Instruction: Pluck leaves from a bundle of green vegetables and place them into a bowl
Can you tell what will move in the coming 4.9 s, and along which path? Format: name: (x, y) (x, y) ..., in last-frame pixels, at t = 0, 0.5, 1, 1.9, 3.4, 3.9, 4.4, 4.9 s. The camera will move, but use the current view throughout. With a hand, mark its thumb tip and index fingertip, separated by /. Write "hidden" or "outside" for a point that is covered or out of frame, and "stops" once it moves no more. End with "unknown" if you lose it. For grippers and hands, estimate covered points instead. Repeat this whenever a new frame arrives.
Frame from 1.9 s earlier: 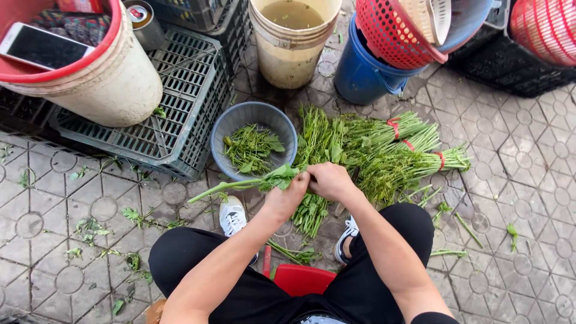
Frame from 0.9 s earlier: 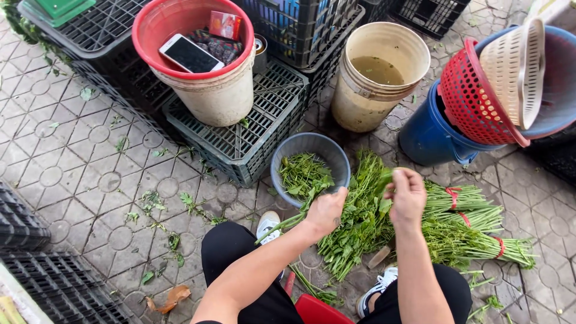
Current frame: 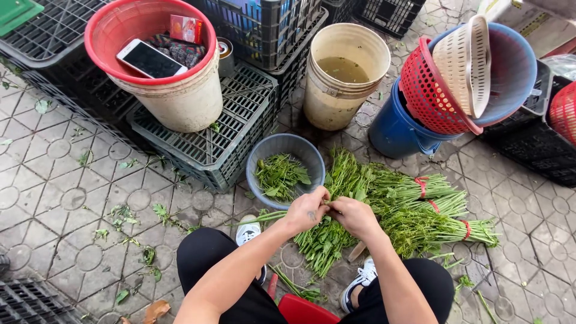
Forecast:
leafy green vegetable stem: (301, 211) (334, 188) (345, 201) (339, 179) (328, 184) (328, 194) (323, 180) (313, 177)
left hand: (329, 207)/(327, 200) (321, 191)/(320, 187) (337, 198)/(341, 196) (325, 182)/(331, 182) (332, 195)/(324, 200) (332, 207)/(329, 214) (323, 199)/(325, 204) (313, 192)/(315, 194)
right hand: (330, 214)/(329, 208) (368, 195)/(369, 189) (357, 179)/(360, 178) (363, 198)/(361, 190) (347, 205)/(345, 193) unknown

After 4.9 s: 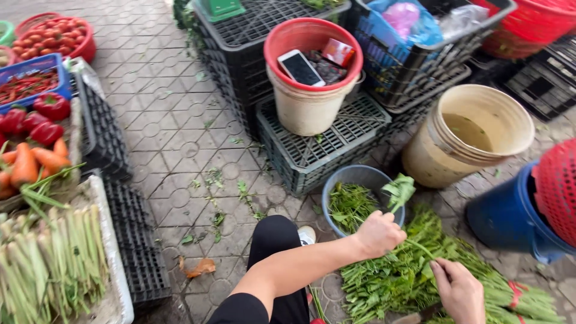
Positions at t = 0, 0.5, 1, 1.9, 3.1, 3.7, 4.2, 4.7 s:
leafy green vegetable stem: (396, 223) (394, 237) (402, 228) (412, 249) (418, 288) (398, 283) (412, 287) outside
left hand: (392, 237)/(393, 241) (402, 259)/(396, 253) (405, 249)/(408, 241) (397, 249)/(397, 247) (405, 276)/(399, 275) (392, 287)/(386, 283) (396, 295)/(392, 291) outside
right hand: (433, 267)/(435, 262) (441, 250)/(436, 246) (431, 246)/(428, 238) (430, 260)/(427, 251) outside (405, 285)/(403, 282) (454, 273)/(449, 265) (490, 251)/(486, 242)

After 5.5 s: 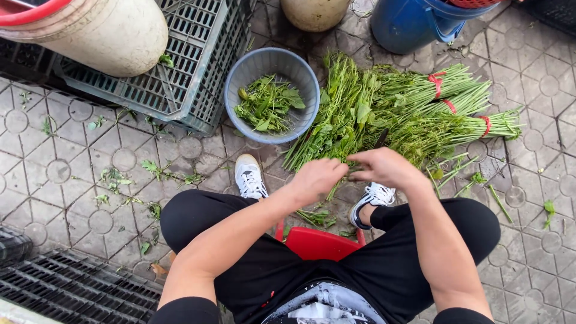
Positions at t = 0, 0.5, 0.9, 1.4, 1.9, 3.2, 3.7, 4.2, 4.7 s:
green vegetable shoot with tendrils: hidden hidden hidden hidden hidden (391, 121) (358, 88) (341, 105) (338, 93)
left hand: (335, 181)/(342, 174) (319, 156)/(322, 132) (314, 155)/(316, 136) (309, 158)/(314, 138) (318, 135)/(321, 113) (280, 99)/(276, 81) (327, 115)/(331, 112) (337, 121)/(341, 118) (323, 106)/(325, 111)
right hand: (352, 170)/(351, 162) (403, 178)/(404, 164) (349, 175)/(348, 171) (342, 167)/(343, 168) (384, 143)/(383, 144) (424, 132)/(424, 137) (396, 139)/(390, 129) (334, 165)/(335, 158) (396, 115)/(393, 104)

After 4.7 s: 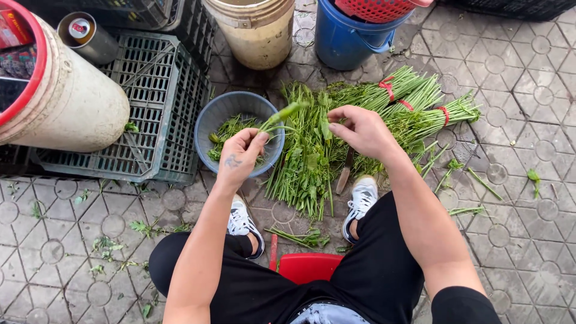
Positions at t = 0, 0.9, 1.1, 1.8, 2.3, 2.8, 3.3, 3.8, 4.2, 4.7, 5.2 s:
green vegetable shoot with tendrils: (275, 120) (260, 114) (260, 114) (209, 112) (250, 126) (268, 132) (271, 125) (250, 128) (283, 136) (284, 152) (283, 161)
left hand: (264, 134)/(268, 138) (247, 131)/(249, 133) (245, 134)/(247, 135) (203, 131)/(210, 133) (246, 143)/(251, 143) (273, 150)/(256, 130) (271, 125)/(271, 122) (235, 116)/(237, 112) (283, 135)/(285, 130) (290, 160)/(286, 153) (292, 158)/(291, 159)
right hand: (332, 126)/(327, 118) (296, 108)/(293, 106) (293, 99)/(289, 96) (284, 93)/(295, 65) (270, 99)/(267, 101) (278, 118)/(275, 117) (276, 127)/(278, 128) (347, 170)/(351, 164) (288, 137)/(286, 131) (283, 135)/(285, 137) (305, 112)/(310, 111)

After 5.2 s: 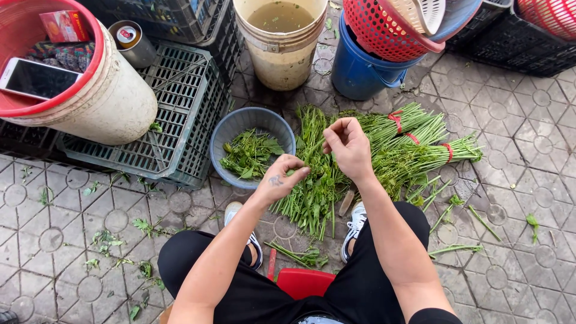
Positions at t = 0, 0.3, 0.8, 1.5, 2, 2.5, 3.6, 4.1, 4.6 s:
green vegetable shoot with tendrils: (299, 173) (289, 176) (292, 170) (283, 193) (280, 153) (274, 152) (293, 171) stops
left hand: (308, 171)/(307, 172) (296, 173)/(292, 177) (291, 175)/(289, 185) (295, 177)/(295, 185) (279, 158)/(284, 163) (280, 158)/(283, 165) (296, 176)/(289, 175) (287, 173)/(290, 167) (282, 177)/(287, 171)
right hand: (327, 130)/(331, 129) (311, 155)/(307, 149) (303, 163)/(302, 162) (309, 120)/(308, 104) (285, 142)/(283, 138) (281, 149)/(277, 149) (301, 167)/(298, 165) (304, 172)/(309, 170) (298, 157)/(296, 154)

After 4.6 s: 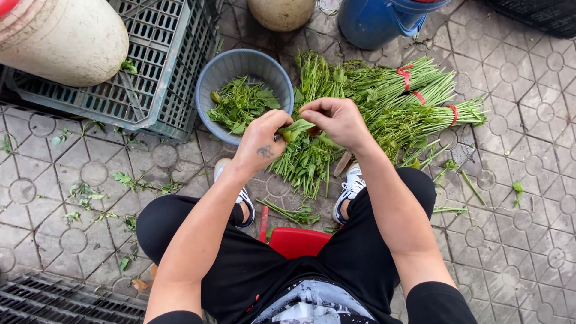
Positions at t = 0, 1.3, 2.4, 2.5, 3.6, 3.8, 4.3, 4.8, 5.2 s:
heap of plucked green leaves: (241, 104) (241, 104) (241, 104) (241, 104) (233, 79) (228, 89) (233, 94) stops
left hand: (283, 136)/(289, 129) (321, 243)/(323, 238) (321, 199)/(325, 190) (312, 182)/(315, 176) (306, 150)/(305, 142) (305, 148)/(304, 134) (305, 158)/(301, 141) (292, 152)/(288, 138) (299, 157)/(295, 142)
right hand: (303, 114)/(300, 110) (245, 129)/(242, 122) (258, 93)/(267, 81) (254, 96)/(268, 83) (243, 75)/(247, 76) (245, 91)/(253, 71) (232, 124)/(234, 112) (230, 124)/(234, 121) (254, 102)/(257, 97)

